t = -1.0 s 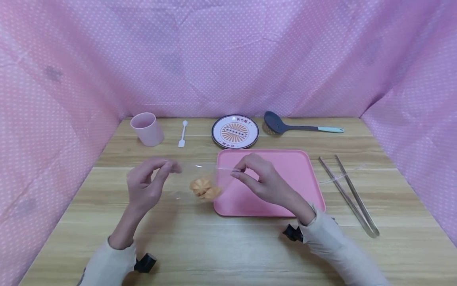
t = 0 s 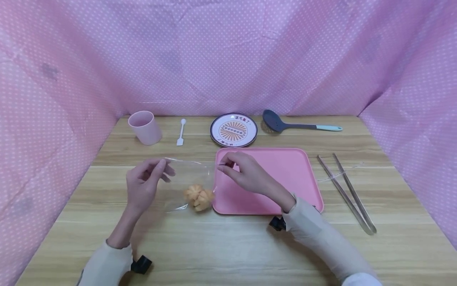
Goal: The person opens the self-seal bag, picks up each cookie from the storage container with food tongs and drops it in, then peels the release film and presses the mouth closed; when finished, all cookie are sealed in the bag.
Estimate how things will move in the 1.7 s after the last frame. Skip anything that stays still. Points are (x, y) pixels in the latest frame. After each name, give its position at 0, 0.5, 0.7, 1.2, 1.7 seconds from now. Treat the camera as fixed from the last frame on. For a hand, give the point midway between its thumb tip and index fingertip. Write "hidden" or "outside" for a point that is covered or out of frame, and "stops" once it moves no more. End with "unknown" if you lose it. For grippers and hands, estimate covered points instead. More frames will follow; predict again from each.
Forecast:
left hand: (162, 163) (163, 154) (165, 153) (167, 154) unknown
right hand: (218, 170) (210, 159) stops

